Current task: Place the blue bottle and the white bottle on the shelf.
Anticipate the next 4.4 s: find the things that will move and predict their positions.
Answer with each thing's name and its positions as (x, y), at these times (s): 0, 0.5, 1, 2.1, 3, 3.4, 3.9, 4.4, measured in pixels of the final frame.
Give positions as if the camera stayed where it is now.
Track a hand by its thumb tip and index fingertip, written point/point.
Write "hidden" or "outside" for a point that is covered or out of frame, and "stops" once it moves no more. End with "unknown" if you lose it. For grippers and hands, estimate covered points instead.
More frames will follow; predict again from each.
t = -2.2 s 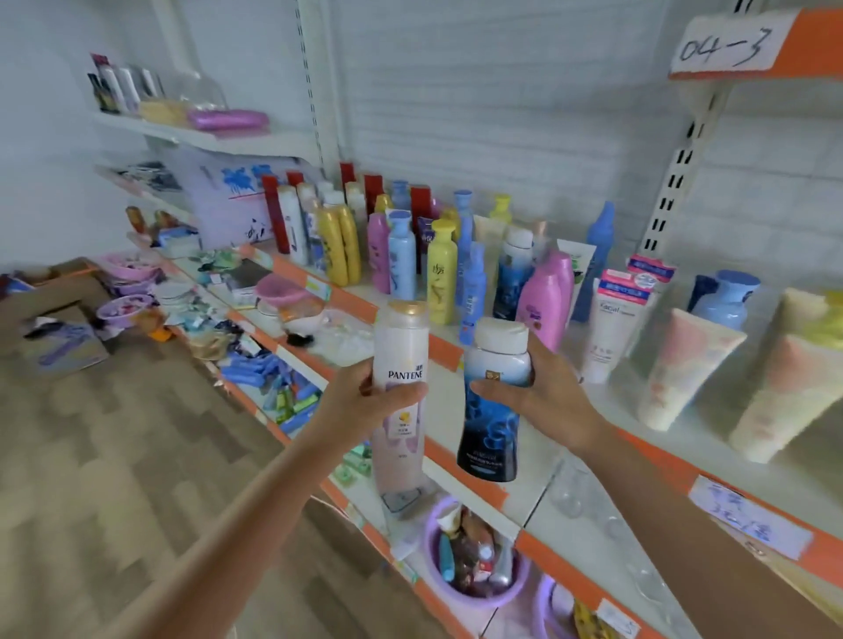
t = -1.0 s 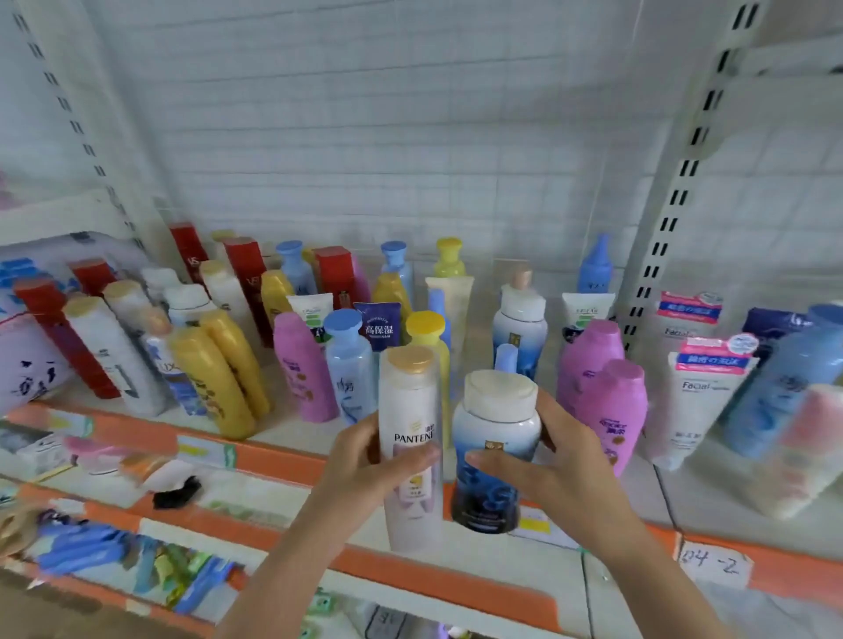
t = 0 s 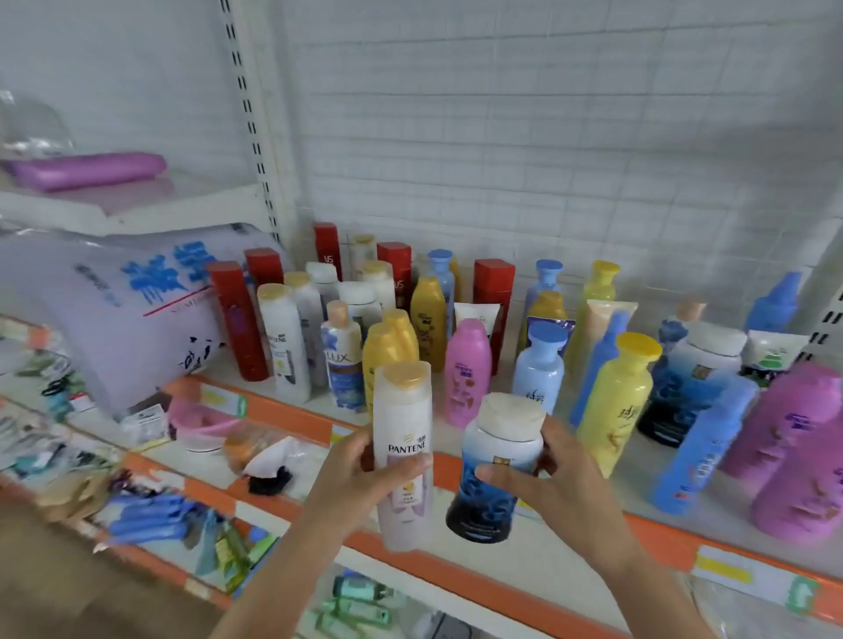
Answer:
blue bottle with white cap: (495, 468) (447, 422) (502, 405) outside (686, 401) (689, 403) (676, 390) (676, 390)
white Pantene bottle: (402, 455) (363, 438) (434, 401) (628, 401) (604, 418) (598, 416) (564, 410) (465, 386)
left hand: (433, 465)/(421, 440) (389, 441)/(377, 424) (458, 411)/(451, 395) (653, 426)/(647, 402) (637, 439)/(624, 414) (629, 437)/(621, 413) (588, 424)/(586, 400) (489, 396)/(484, 367)
right hand: (475, 475)/(496, 418) (429, 431)/(445, 379) (477, 416)/(499, 366) (830, 256)/outside (700, 380)/(702, 362) (703, 382)/(711, 368) (603, 308)/(595, 308) (456, 353)/(467, 323)

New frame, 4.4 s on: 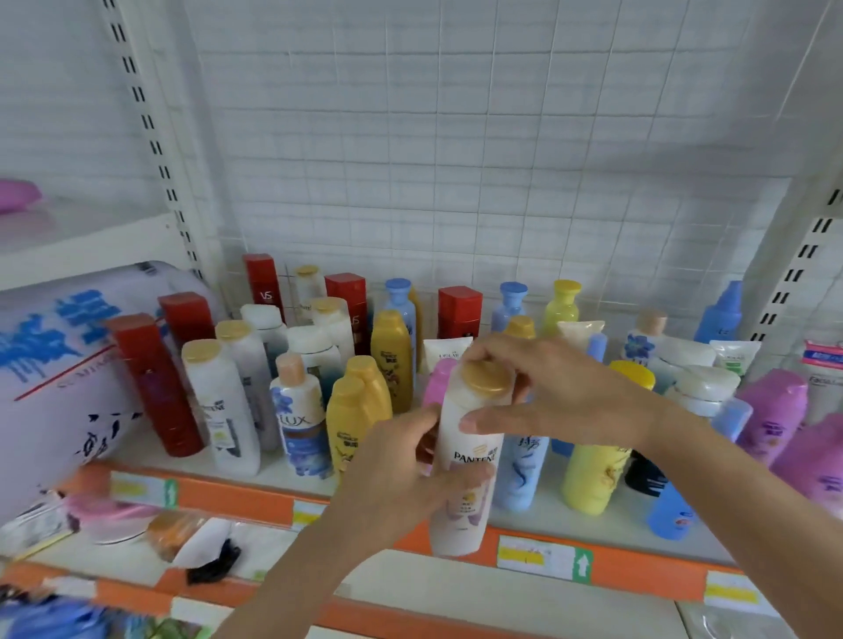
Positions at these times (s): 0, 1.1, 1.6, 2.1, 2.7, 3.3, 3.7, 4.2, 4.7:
white Pantene bottle: (469, 457) (207, 232) (261, 221) (266, 297) (243, 280) (234, 285) (228, 288) stops
blue bottle with white cap: (265, 329) (265, 329) (265, 329) (265, 329) (265, 329) (270, 264) (342, 220) (348, 255) (334, 327)
white Pantene bottle: (331, 325) (331, 325) (331, 325) (331, 325) (331, 325) (331, 325) (330, 322) (286, 321) (261, 318)
left hand: (501, 468)/(484, 426) (197, 348)/(204, 338) (241, 283)/(252, 278) (259, 320)/(271, 310) (254, 284)/(257, 284) (280, 282)/(298, 283) (322, 308)/(335, 294) (289, 295)/(300, 278) (262, 318)/(279, 300)
right hand: (456, 420)/(460, 378) (252, 203)/(279, 177) (285, 204)/(303, 182) (267, 295)/(281, 286) (260, 298)/(259, 287) (278, 239)/(290, 225) (342, 182)/(352, 176) (339, 216)/(352, 208) (318, 322)/(332, 310)

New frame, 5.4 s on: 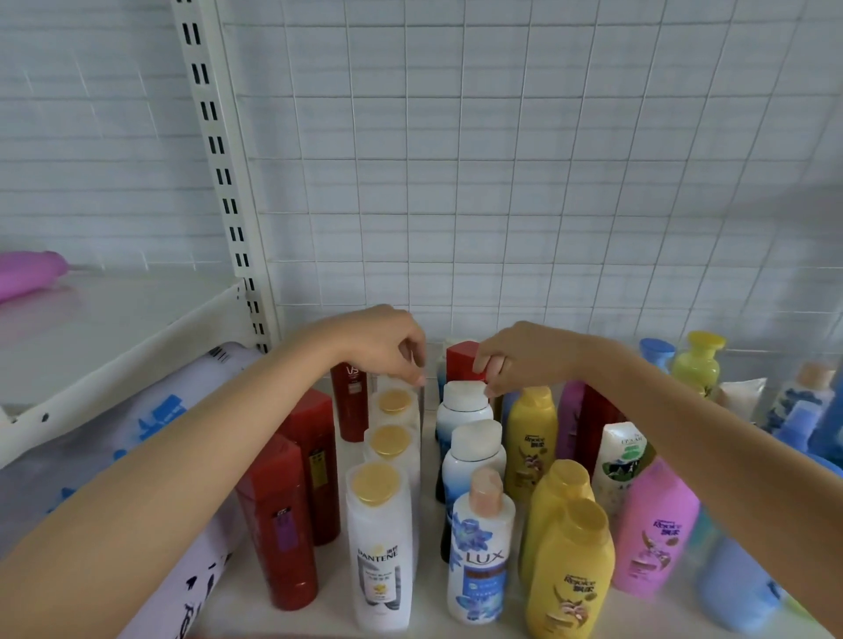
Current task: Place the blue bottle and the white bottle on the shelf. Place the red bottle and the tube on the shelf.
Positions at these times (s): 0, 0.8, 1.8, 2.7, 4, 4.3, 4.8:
red VS bottle: (462, 362) (485, 320) outside outside (418, 267) (348, 295) (330, 338)
blue bottle with white cap: hidden hidden outside outside (514, 311) (481, 354) (461, 369)
left hand: (428, 379)/(427, 363) (504, 297)/(490, 273) outside/(819, 241) outside (402, 220)/(368, 168) (346, 247)/(320, 206) (341, 298)/(326, 259)
right hand: (481, 389)/(473, 374) (708, 365)/(686, 352) outside outside (533, 272)/(534, 250) (479, 327)/(482, 317) (462, 375)/(461, 362)

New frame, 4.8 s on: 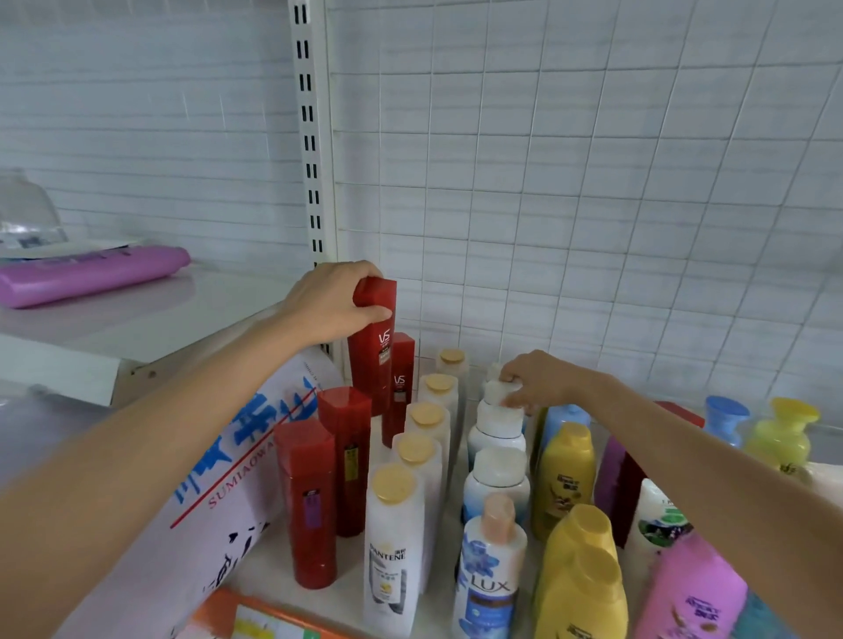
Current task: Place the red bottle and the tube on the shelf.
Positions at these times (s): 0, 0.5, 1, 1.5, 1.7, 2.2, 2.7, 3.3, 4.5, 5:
red VS bottle: (373, 345) (391, 392) (400, 391) (398, 373) (398, 373) (398, 373) (398, 373) (398, 373) (398, 373) hidden
red VS bottle: (652, 461) (652, 461) (652, 461) (651, 451) (668, 417) (756, 369) (741, 302) (433, 315) (374, 414) hidden
white tube with green cow label: (655, 530) (655, 530) (655, 530) (655, 530) (655, 530) (666, 517) (664, 391) (319, 243) (347, 294) (756, 388)
left hand: (392, 311)/(385, 275) (390, 377)/(400, 348) (420, 361)/(422, 346) (607, 398)/(601, 379) (671, 455)/(639, 445) (670, 512)/(639, 491) (630, 361)/(625, 361) (284, 190)/(287, 190) (332, 239)/(331, 228) (737, 290)/(727, 276)
right hand: (501, 401)/(502, 389) (540, 375)/(533, 358) (639, 404)/(627, 380) (653, 418)/(655, 390) (679, 377)/(686, 349) (787, 331)/(809, 305) (751, 281)/(777, 249) (456, 278)/(466, 252) (411, 363)/(398, 326) (721, 374)/(709, 327)

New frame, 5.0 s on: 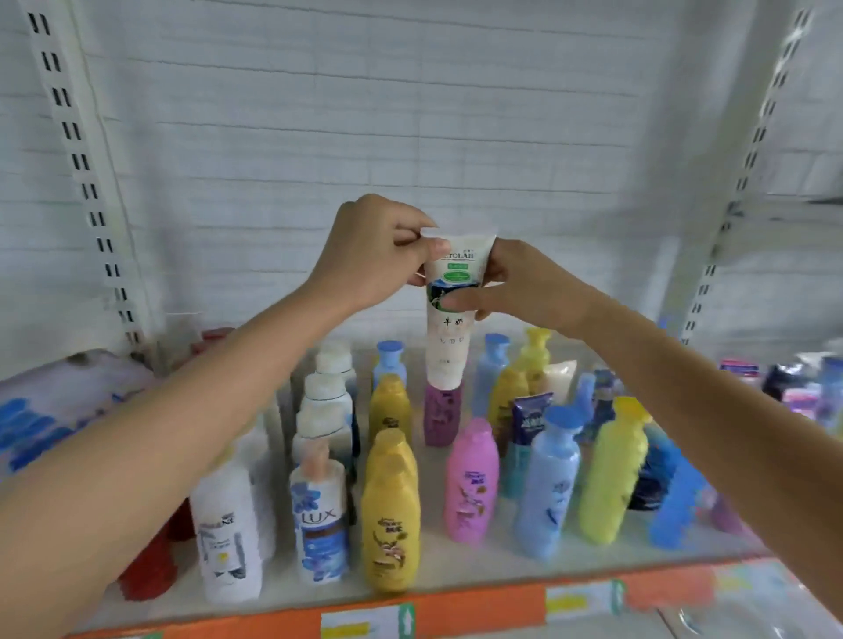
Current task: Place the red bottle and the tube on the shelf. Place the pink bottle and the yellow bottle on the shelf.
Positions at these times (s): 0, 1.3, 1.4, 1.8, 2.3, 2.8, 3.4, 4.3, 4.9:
white tube with green cow label: (452, 306) (818, 329) (813, 340) (792, 337) (748, 391) (725, 429) stops
pink Rejoice bottle: hidden (744, 431) (739, 433) (772, 387) (731, 299) (737, 317) (754, 316) (663, 315) (733, 316)
left hand: (438, 243)/(438, 235) (755, 405)/(727, 396) (747, 406)/(723, 395) (754, 343)/(741, 337) (702, 227)/(710, 226) (713, 251)/(711, 246) (739, 257)/(724, 248) (676, 283)/(620, 263) (727, 278)/(699, 268)
right hand: (441, 303)/(436, 273) (808, 335)/(833, 311) (801, 342)/(822, 324) (782, 337)/(791, 320) (738, 384)/(745, 367) (715, 420)/(719, 401) (730, 363)/(703, 338) (619, 305)/(608, 280) (790, 399)/(762, 373)

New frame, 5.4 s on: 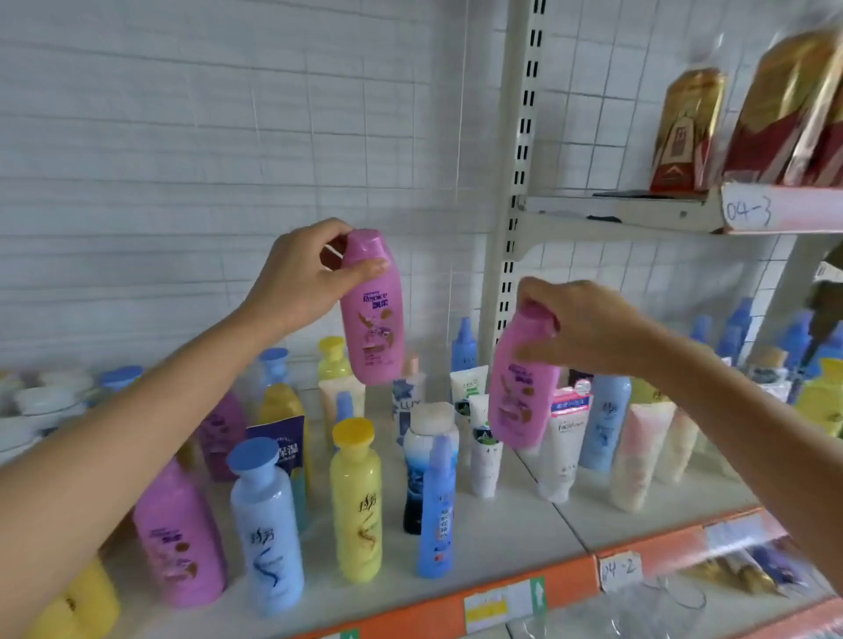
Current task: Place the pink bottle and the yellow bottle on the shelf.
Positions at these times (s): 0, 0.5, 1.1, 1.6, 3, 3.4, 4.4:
pink Rejoice bottle: (373, 307) (171, 317) (159, 443) (179, 450) (165, 454) stops
pink Rejoice bottle: (523, 377) (314, 302) (217, 385) (206, 420) (185, 419) stops
yellow Rejoice bottle: (279, 408) (279, 408) (279, 408) (279, 408) (74, 423) (69, 474) (58, 472)
light blue bottle with blue cap: (121, 379) (121, 379) (121, 379) (121, 379) (121, 379) (121, 379) (135, 347)
left hand: (386, 258)/(368, 248) (189, 269)/(173, 250) (176, 433)/(176, 408) (184, 444)/(196, 417) outside (21, 415)/(41, 405) (40, 377)/(54, 372)
right hand: (510, 348)/(531, 321) (314, 284)/(331, 246) (199, 368)/(214, 335) (189, 424)/(190, 411) (70, 392)/(85, 361) (57, 478)/(85, 449) (129, 302)/(138, 278)

